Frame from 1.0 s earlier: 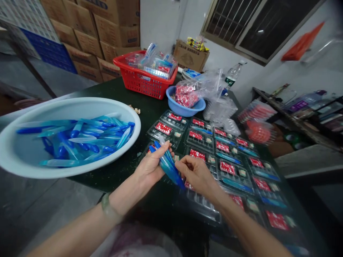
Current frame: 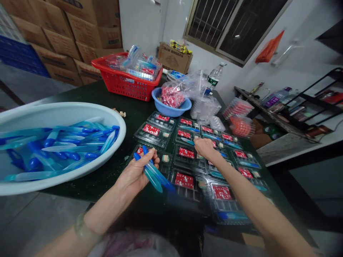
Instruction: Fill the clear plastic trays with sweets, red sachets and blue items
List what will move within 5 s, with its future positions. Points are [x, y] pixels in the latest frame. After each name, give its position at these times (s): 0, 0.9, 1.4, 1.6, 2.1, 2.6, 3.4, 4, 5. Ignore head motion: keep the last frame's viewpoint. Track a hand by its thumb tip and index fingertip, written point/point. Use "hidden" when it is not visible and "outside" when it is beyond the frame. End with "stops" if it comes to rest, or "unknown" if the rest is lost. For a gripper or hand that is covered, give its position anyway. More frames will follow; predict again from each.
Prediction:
blue pen: [177, 155] [189, 145] stops
blue pen: hidden [174, 173] [186, 163] [186, 165] [189, 169] stops
blue pen: hidden hidden hidden hidden [161, 190] [190, 190] hidden hidden hidden
blue pen: [151, 173] [153, 181] [151, 179] [153, 178] [156, 178] [156, 168] [144, 183] [150, 172] [144, 174]
left hand: [155, 152]/[155, 151] [157, 152]/[158, 158] [153, 150]/[154, 157] [154, 149]/[156, 156] [163, 159]/[165, 166] [151, 148]/[158, 154] [139, 166]/[144, 165] [103, 200]/[112, 193] [61, 143]/[81, 135]
right hand: [197, 144]/[196, 143] [181, 183]/[181, 184] [194, 166]/[194, 165] [190, 167]/[190, 161] [159, 200]/[163, 199] [197, 206]/[196, 203] [163, 202]/[163, 191] [163, 180]/[162, 177] [157, 185]/[155, 179]

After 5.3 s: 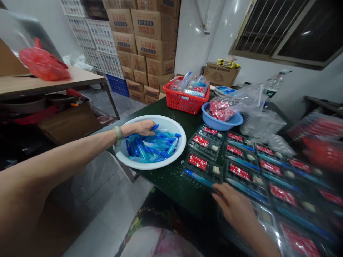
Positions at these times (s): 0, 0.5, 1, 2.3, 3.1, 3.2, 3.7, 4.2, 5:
blue pen: hidden hidden [194, 165] hidden [210, 136] stops
blue pen: hidden hidden [192, 166] [193, 172] [211, 149] [212, 148] [201, 148] stops
left hand: [154, 135]/[155, 134] [158, 130]/[156, 130] [204, 159]/[203, 159] [193, 159]/[194, 163] [191, 181]/[192, 180] [190, 180]/[191, 180] [179, 181]/[181, 179] unknown
right hand: [216, 193]/[212, 188] [214, 191]/[209, 188] [200, 180]/[195, 178] [216, 139]/[213, 138] [221, 158]/[219, 158] [221, 157]/[219, 157] [212, 155]/[211, 151] [215, 143]/[215, 142] [241, 182]/[238, 173]

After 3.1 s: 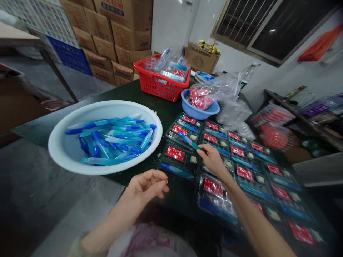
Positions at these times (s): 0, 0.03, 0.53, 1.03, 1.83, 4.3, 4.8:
blue pen: [189, 141] [190, 140] [179, 140] stops
left hand: [165, 181]/[167, 179] [164, 181]/[166, 179] [151, 185]/[154, 181] unknown
right hand: [198, 149]/[196, 149] [198, 148]/[196, 148] [189, 146]/[189, 142] [193, 133]/[193, 132] [215, 173]/[213, 163] unknown

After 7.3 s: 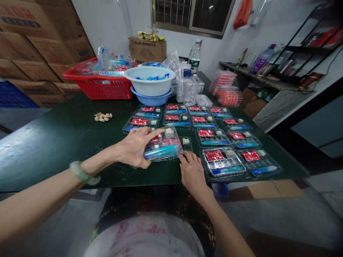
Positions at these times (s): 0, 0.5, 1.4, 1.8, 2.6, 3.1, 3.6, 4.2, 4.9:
blue pen: [161, 151] [179, 153] [179, 151] [179, 151] [179, 151] [179, 151] hidden hidden hidden
clear plastic tray with red sachet: [162, 144] [177, 148] [175, 146] stops
clear plastic tray with red sachet: [222, 162] [222, 162] [222, 164] [243, 161] [243, 166] [222, 125] [226, 144] [216, 147] [221, 151]
clear plastic tray with red sachet: [258, 162] [258, 162] [255, 160] [249, 167] [247, 170] [225, 129] hidden hidden hidden
clear plastic tray with red sachet: [211, 137] [211, 137] [211, 137] [211, 137] [211, 137] [211, 137] [211, 137] [215, 154] [221, 158]
left hand: [148, 159]/[164, 130] [168, 163]/[182, 137] [223, 185]/[227, 154] [246, 179]/[250, 149] [245, 187]/[248, 154] [218, 139]/[225, 112] [226, 158]/[234, 133] [225, 137]/[214, 126] [220, 144]/[217, 143]
right hand: [183, 164]/[178, 155] [243, 174]/[242, 166] [276, 164]/[279, 158] [268, 165]/[263, 162] [268, 174]/[263, 170] [219, 144]/[218, 137] [246, 171]/[240, 164] [233, 145]/[231, 143] [240, 153]/[238, 152]

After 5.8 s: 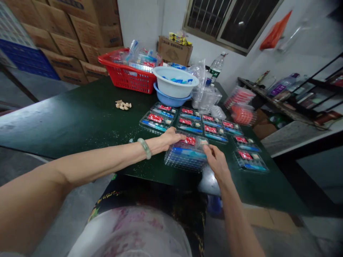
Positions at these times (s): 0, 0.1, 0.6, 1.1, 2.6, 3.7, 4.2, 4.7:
blue pen: [154, 126] [154, 126] [154, 126] [155, 131] [156, 124] [195, 151] [194, 148] [194, 148]
clear plastic tray with red sachet: [156, 122] [156, 122] [156, 123] [154, 127] [153, 121] [193, 144] stops
clear plastic tray with red sachet: [165, 111] [165, 111] [165, 111] [165, 111] [153, 127] hidden hidden hidden
clear plastic tray with red sachet: [215, 133] [215, 133] [215, 133] [215, 133] [215, 133] [213, 130] [218, 137] [222, 122]
left hand: [188, 137]/[178, 130] [188, 134]/[177, 128] [152, 128]/[156, 110] [146, 135]/[152, 118] [149, 128]/[158, 112] [184, 160]/[197, 134] [188, 155]/[192, 127] [189, 155]/[192, 116]
right hand: [206, 146]/[205, 146] [205, 146]/[204, 146] [202, 139]/[206, 136] [172, 117]/[171, 117] [208, 146]/[206, 139] [216, 139]/[213, 137] [218, 142]/[216, 142] [227, 131]/[226, 132]

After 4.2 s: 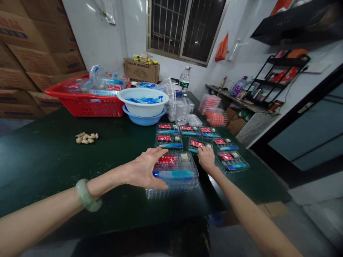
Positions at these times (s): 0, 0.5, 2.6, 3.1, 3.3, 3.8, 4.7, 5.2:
clear plastic tray with red sachet: [200, 146] [195, 138] [168, 167] [160, 162] [158, 161] [156, 162] [150, 160] [133, 143]
left hand: [167, 187]/[168, 149] [168, 186]/[164, 140] [161, 163]/[163, 160] [151, 161]/[144, 168] [150, 161]/[145, 167] [157, 164]/[153, 163] unknown
right hand: [200, 153]/[199, 153] [200, 148]/[200, 149] [199, 174]/[190, 184] [187, 161]/[182, 168] [187, 165]/[184, 169] [174, 171]/[174, 173] [162, 161]/[158, 167] [131, 140]/[129, 145]

